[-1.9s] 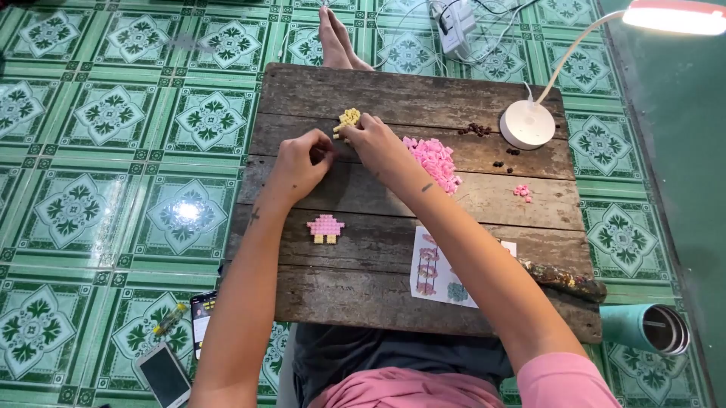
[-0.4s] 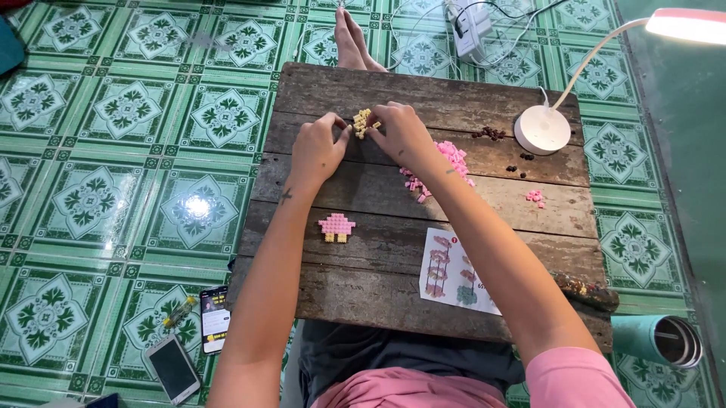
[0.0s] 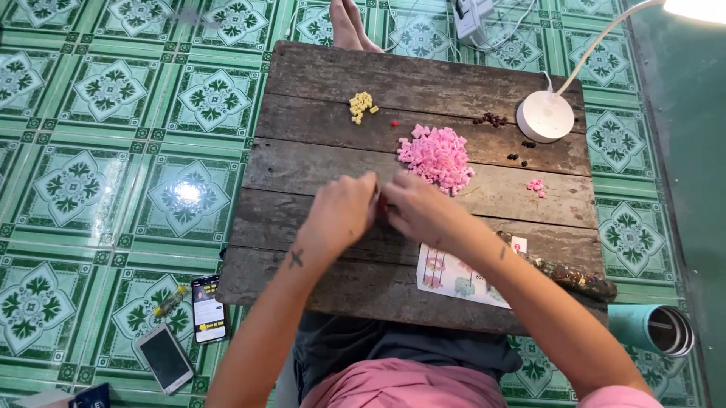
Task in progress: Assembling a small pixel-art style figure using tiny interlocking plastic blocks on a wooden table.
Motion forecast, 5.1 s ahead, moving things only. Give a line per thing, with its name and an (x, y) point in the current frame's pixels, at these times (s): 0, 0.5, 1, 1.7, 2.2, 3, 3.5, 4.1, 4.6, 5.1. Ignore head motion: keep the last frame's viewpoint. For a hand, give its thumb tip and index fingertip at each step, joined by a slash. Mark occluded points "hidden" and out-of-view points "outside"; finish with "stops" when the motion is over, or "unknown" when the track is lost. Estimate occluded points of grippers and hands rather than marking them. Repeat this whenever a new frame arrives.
yellow block piece: hidden hidden hidden (419, 256) (418, 258) (418, 261) (417, 261) (403, 250) (406, 252) (410, 253)
tiny yellow block: hidden hidden (411, 228) (411, 228) (411, 228) (411, 228) (411, 228) hidden hidden (423, 251)
left hand: (376, 197)/(368, 199) (392, 205)/(386, 208) (409, 254)/(419, 245) (413, 260)/(417, 250) (415, 261)/(418, 254) (414, 264)/(417, 256) (415, 265)/(418, 257) (396, 252)/(403, 248) (412, 263)/(413, 253) (407, 257)/(411, 246)
right hand: (390, 220)/(391, 207) (410, 224)/(410, 214) (429, 265)/(424, 256) (420, 267)/(420, 251) (418, 264)/(417, 251) (418, 266)/(417, 254) (418, 269)/(416, 256) (420, 233)/(414, 232) (422, 233)/(412, 230) (429, 258)/(426, 246)

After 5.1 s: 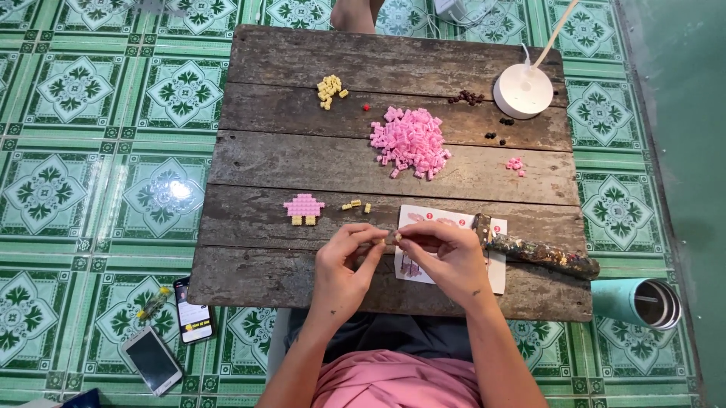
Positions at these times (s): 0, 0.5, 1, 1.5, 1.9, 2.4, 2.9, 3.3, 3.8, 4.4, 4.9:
yellow block piece: (382, 240) (387, 241) (387, 241) (387, 241) (386, 244) (360, 240) (354, 239) stops
yellow block piece: (346, 206) (346, 206) (346, 206) (346, 206) (346, 206) (346, 206) (346, 206) (346, 206) (362, 229) (383, 258) (389, 260)
tiny yellow block: (355, 203) (355, 203) (355, 203) (355, 203) (355, 203) (355, 203) (355, 203) (379, 206) (412, 211) (400, 249) hidden
left hand: (380, 244)/(383, 232) (387, 248)/(384, 233) (388, 249)/(384, 234) (388, 249)/(384, 235) (389, 252)/(387, 240) (362, 241)/(354, 235) (363, 250)/(364, 242) (348, 242)/(345, 227) (351, 210)/(351, 205) (388, 267)/(388, 251) (392, 267)/(391, 251)
right hand: (404, 244)/(400, 231) (395, 245)/(393, 232) (394, 246)/(393, 232) (394, 246)/(393, 234) (393, 248)/(392, 241) (424, 226)/(417, 222) (363, 212)/(356, 195) (371, 213)/(369, 210) (411, 218)/(412, 206) (409, 254)/(401, 243) (397, 264)/(391, 252)

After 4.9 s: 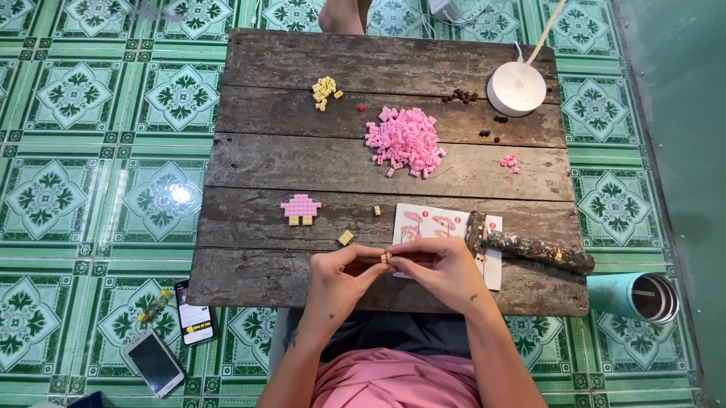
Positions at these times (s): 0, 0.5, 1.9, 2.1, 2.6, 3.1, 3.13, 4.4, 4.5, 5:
right hand: (394, 262)/(387, 250) (393, 264)/(387, 257) (390, 257)/(386, 249) (390, 225)/(384, 219) (386, 221)/(382, 215) (421, 260)/(418, 256) (420, 260)/(417, 256) (408, 259)/(405, 255) stops

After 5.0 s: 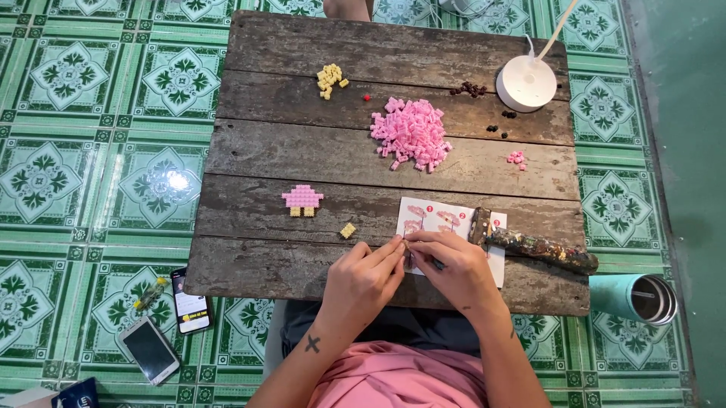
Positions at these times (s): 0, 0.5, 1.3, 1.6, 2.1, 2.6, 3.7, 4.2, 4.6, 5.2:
yellow block piece: (347, 230) (347, 230) (347, 230) (347, 230) (351, 235) (354, 239) (397, 245) (397, 247) stops
tiny pink block: hidden hidden hidden hidden hidden (414, 233) (404, 244) hidden hidden hidden
left hand: (402, 258)/(404, 243) (402, 259)/(404, 245) (400, 262)/(404, 249) (405, 268)/(409, 264) (364, 248)/(377, 236) (349, 245)/(356, 232) (391, 252)/(397, 245) stops
right hand: (412, 252)/(410, 250) (412, 253)/(410, 248) (430, 221)/(425, 218) (439, 169)/(435, 163) (445, 175)/(447, 170) (415, 235)/(415, 232) (407, 248)/(407, 248) (405, 245)/(410, 250) (411, 271)/(411, 262) (410, 255)/(405, 247)

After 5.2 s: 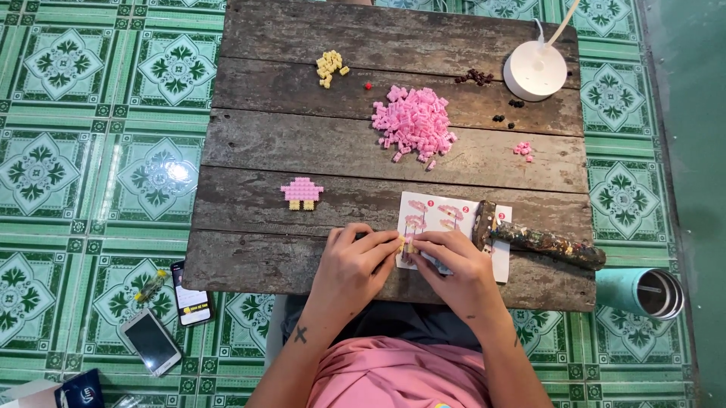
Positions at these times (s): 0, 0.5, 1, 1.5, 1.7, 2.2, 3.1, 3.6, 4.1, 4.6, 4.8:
yellow block piece: (406, 246) (406, 246) (400, 247) (395, 249) (394, 249) (394, 247) (393, 245) (401, 253) (409, 261) stops
left hand: (394, 249)/(401, 241) (394, 249)/(401, 242) (398, 250)/(398, 245) (395, 252)/(397, 245) (394, 252)/(398, 245) (394, 253)/(398, 245) (383, 251)/(387, 239) (394, 261)/(397, 249) (399, 267)/(401, 261) stops
right hand: (414, 251)/(410, 243) (415, 252)/(410, 243) (415, 218)/(420, 218) (401, 151)/(404, 145) (402, 150)/(407, 143) (396, 135)/(396, 132) (391, 143)/(397, 144) (420, 188)/(426, 182) (437, 239)/(435, 235) (434, 265)/(431, 262) (433, 264)/(432, 267)

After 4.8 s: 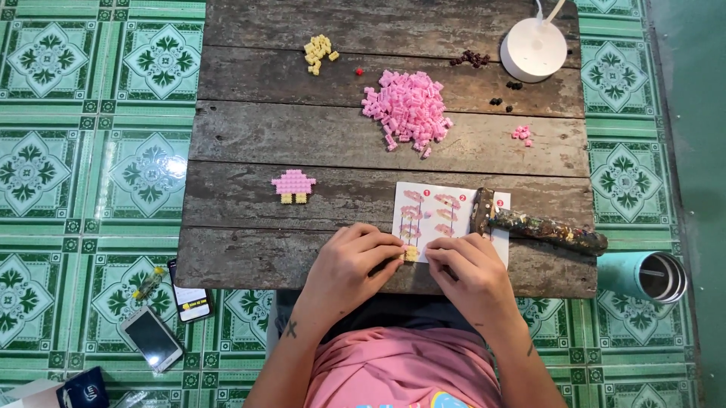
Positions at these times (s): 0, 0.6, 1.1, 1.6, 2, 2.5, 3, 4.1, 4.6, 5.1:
yellow block piece: (410, 253) (410, 252) (410, 253) (410, 254) (412, 254) (412, 253) (408, 252) (398, 241) stops
tiny pink block: hidden (420, 252) (421, 251) (420, 254) (419, 255) (418, 258) hidden (410, 244) stops
left hand: (402, 258)/(401, 254) (398, 256)/(401, 255) (399, 258)/(401, 258) (403, 259)/(402, 254) (403, 259)/(403, 253) (403, 260)/(401, 255) (398, 259)/(402, 255) (401, 252)/(401, 232) stops
right hand: (431, 254)/(430, 258) (425, 251)/(422, 257) (427, 251)/(421, 254) (425, 263)/(420, 255) (426, 271)/(416, 252) (423, 268)/(416, 254) (446, 230)/(438, 220) (416, 241)/(411, 238) (412, 243)/(408, 238) (408, 241)/(406, 238)

